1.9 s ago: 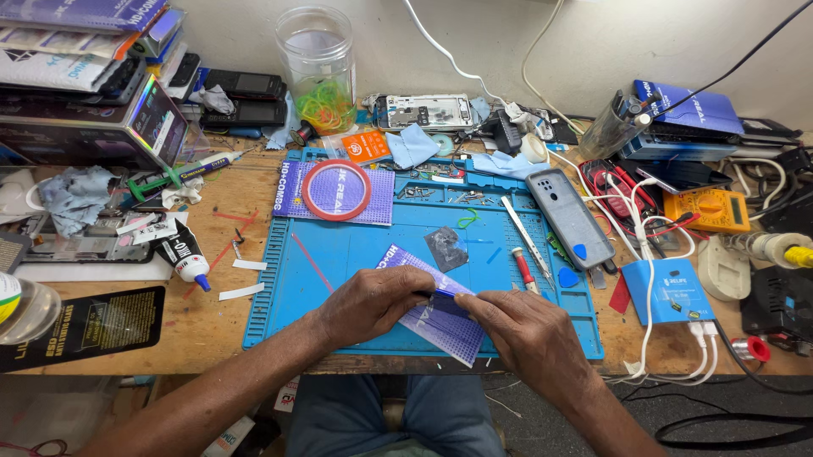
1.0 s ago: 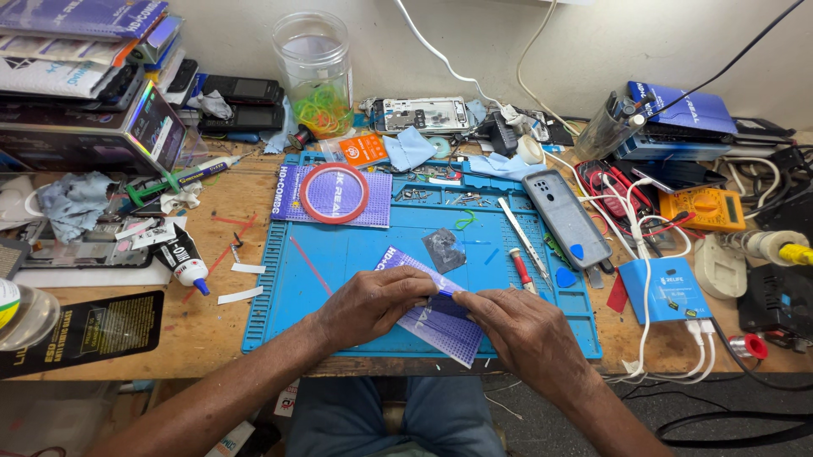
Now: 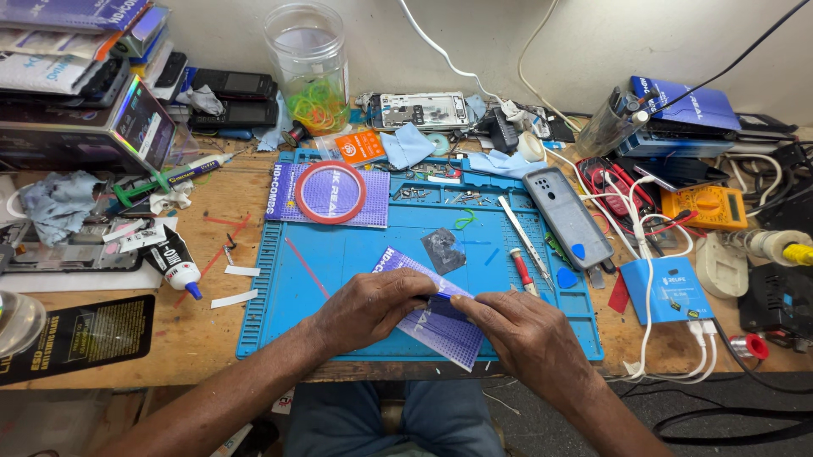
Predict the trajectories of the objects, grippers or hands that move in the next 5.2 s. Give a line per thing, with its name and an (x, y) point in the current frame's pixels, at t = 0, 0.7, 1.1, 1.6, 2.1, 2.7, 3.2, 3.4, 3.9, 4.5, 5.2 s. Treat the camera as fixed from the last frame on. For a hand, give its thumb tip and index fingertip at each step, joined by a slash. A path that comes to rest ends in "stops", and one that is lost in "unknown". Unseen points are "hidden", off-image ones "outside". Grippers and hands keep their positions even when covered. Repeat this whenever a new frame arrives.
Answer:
blue-purple smartphone: (440, 302) (461, 312) (466, 306) (431, 302) (428, 297) (433, 299) (445, 293) (422, 274) (427, 286) stops
left hand: (420, 307)/(433, 285) (410, 301)/(423, 277) (413, 302)/(425, 283) (413, 307)/(423, 286) (414, 301)/(425, 280) (412, 298)/(431, 285) (402, 273)/(412, 257) (391, 226)/(402, 219) (406, 229)/(418, 224) stops
right hand: (475, 325)/(459, 298) (622, 292)/(621, 272) (554, 323)/(559, 309) (464, 321)/(460, 298) (455, 310)/(449, 292) (455, 307)/(452, 287) (500, 316)/(487, 292) (494, 324)/(478, 304) (481, 323)/(466, 303) (482, 329)/(457, 300) (474, 323)/(447, 294)

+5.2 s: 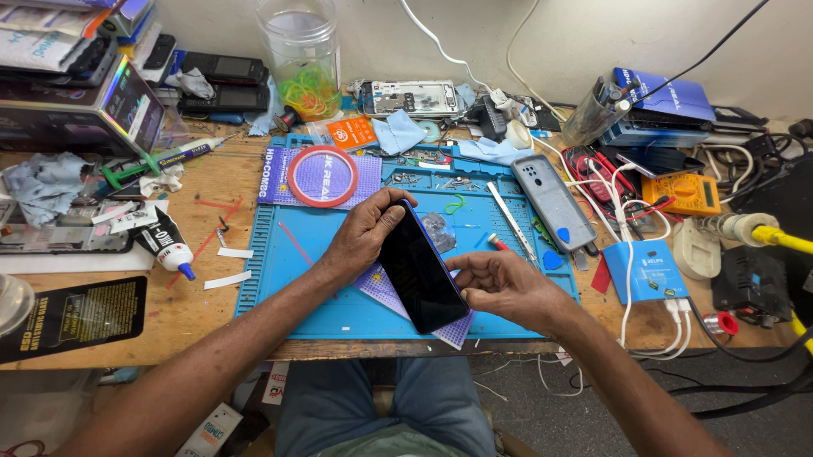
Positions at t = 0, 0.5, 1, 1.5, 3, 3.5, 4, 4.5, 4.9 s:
blue-purple smartphone: (418, 268) (415, 268) (411, 255) (410, 270) (413, 267) (411, 267) (414, 268) (408, 266) (396, 262)
small round blue pry pick: hidden hidden hidden hidden (472, 253) (445, 251) hidden hidden hidden
left hand: (404, 210)/(414, 208) (397, 210)/(403, 195) (431, 233)/(436, 215) (422, 276)/(417, 262) (420, 275)/(411, 259) (421, 275)/(413, 257) (423, 274)/(413, 256) (402, 268)/(393, 244) (384, 259)/(387, 242)
right hand: (466, 300)/(439, 273) (425, 248)/(412, 229) (483, 251)/(480, 237) (515, 291)/(517, 275) (478, 268)/(470, 237) (456, 261)/(451, 245) (453, 265)/(440, 250) (446, 259)/(434, 245) (434, 259)/(422, 247)

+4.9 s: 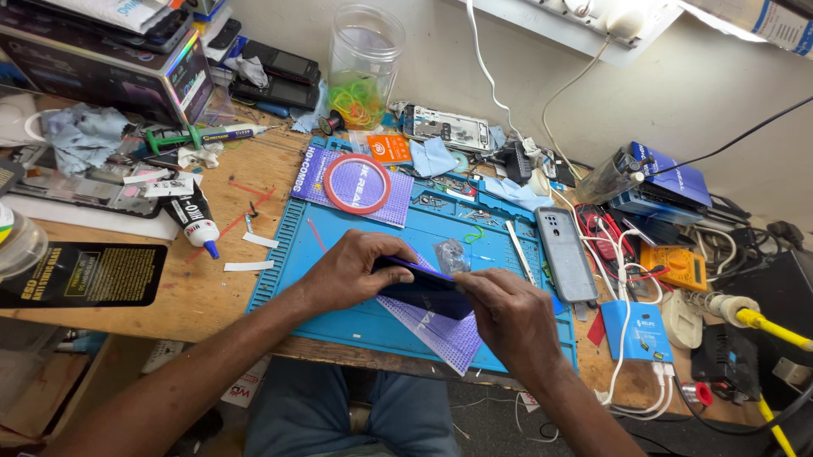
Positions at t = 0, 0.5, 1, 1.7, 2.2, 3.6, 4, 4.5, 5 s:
right hand: (464, 291)/(455, 277) (479, 296)/(473, 282) (474, 295)/(469, 283) (460, 292)/(448, 280) (495, 297)/(488, 281) (482, 307)/(469, 290) (463, 295)/(455, 281) (469, 296)/(461, 281) (462, 292)/(456, 280)

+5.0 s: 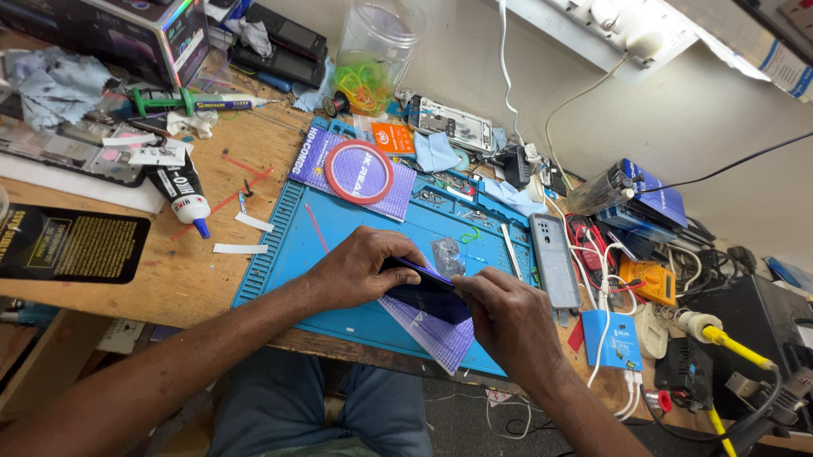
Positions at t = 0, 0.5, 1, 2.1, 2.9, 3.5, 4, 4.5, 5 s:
blue-purple smartphone: (426, 291) (407, 281) (427, 297) (437, 293) (432, 292) (436, 298) (447, 274) (454, 283) (456, 285)
left hand: (418, 283)/(423, 268) (415, 282)/(419, 265) (412, 287)/(410, 273) (425, 276)/(421, 262) (422, 273)/(419, 261) (426, 261)/(419, 214) (455, 263)/(446, 234) (462, 276)/(454, 248) (463, 281)/(457, 254)
right hand: (460, 293)/(455, 282) (433, 282)/(421, 262) (489, 310)/(481, 294) (479, 307)/(457, 298) (461, 295)/(453, 298) (437, 283)/(430, 260) (501, 276)/(491, 250) (502, 295)/(494, 266) (508, 304)/(492, 259)

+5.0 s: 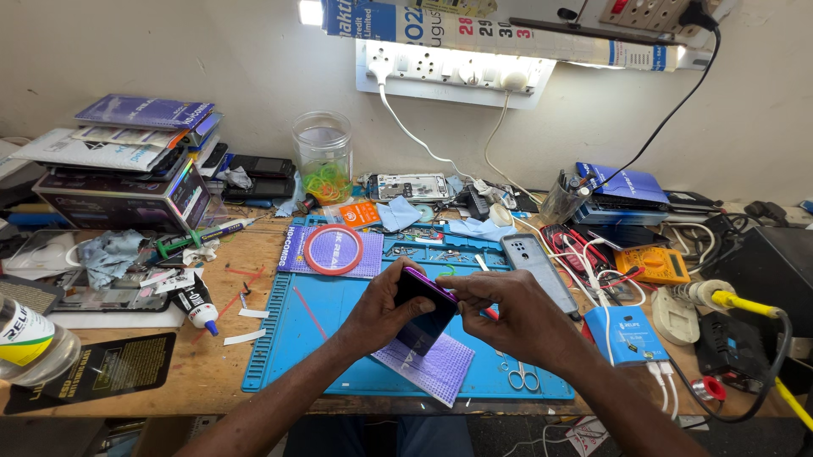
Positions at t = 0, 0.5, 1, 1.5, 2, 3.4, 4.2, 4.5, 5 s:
blue-purple smartphone: (423, 310) (425, 311) (427, 313) (427, 314) (376, 279) (391, 307) stops
red-handled screwdriver: (499, 319) (499, 319) (499, 319) (499, 319) (499, 319) (499, 319) (506, 294) (499, 286) (499, 286)
small round blue pry pick: hidden hidden hidden hidden (469, 321) hidden (466, 345) stops
left hand: (433, 305)/(425, 284) (439, 307)/(427, 290) (442, 309)/(428, 290) (439, 308)/(427, 289) (346, 244)/(350, 240) (360, 265)/(366, 272) stops
right hand: (465, 312)/(438, 278) (473, 317)/(436, 282) (473, 322)/(438, 288) (476, 318)/(447, 288) (485, 306)/(476, 295) (454, 348)/(447, 335) (535, 318)/(534, 304) (519, 350)/(517, 335) (516, 335)/(508, 325)

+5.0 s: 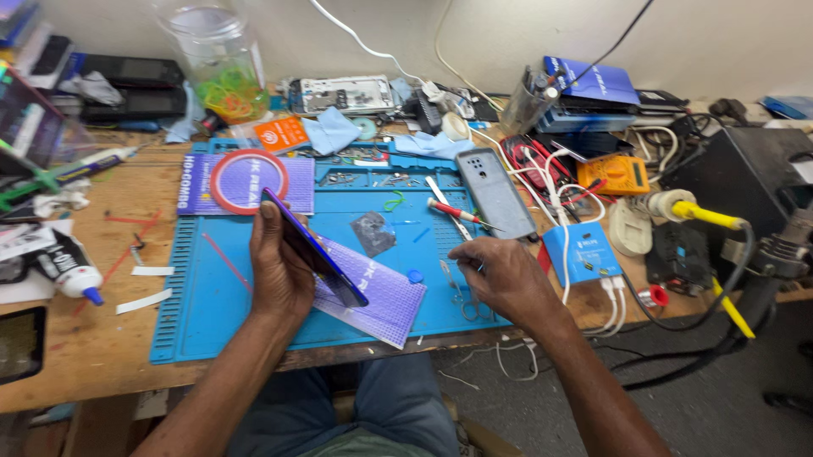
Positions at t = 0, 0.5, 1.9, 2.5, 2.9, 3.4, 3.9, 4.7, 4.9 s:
metal tweezers: (446, 206) (446, 206) (402, 271) (459, 258) (443, 234) stops
small scalpel blade: (447, 272) (447, 272) (447, 272) (447, 272) (447, 272) (447, 272) (447, 272) (365, 280) (352, 281)
left hand: (261, 204)/(282, 212) (264, 204)/(287, 208) (243, 216)/(278, 210) (250, 212)/(272, 214) (259, 214)/(285, 206) stops
right hand: (465, 263)/(456, 252) (503, 245)/(501, 236) (378, 283)/(389, 260) (454, 262)/(453, 244) (498, 232)/(495, 224) (480, 259)/(477, 251) (470, 292)/(462, 280) (373, 288)/(370, 275) (357, 284)/(356, 273)

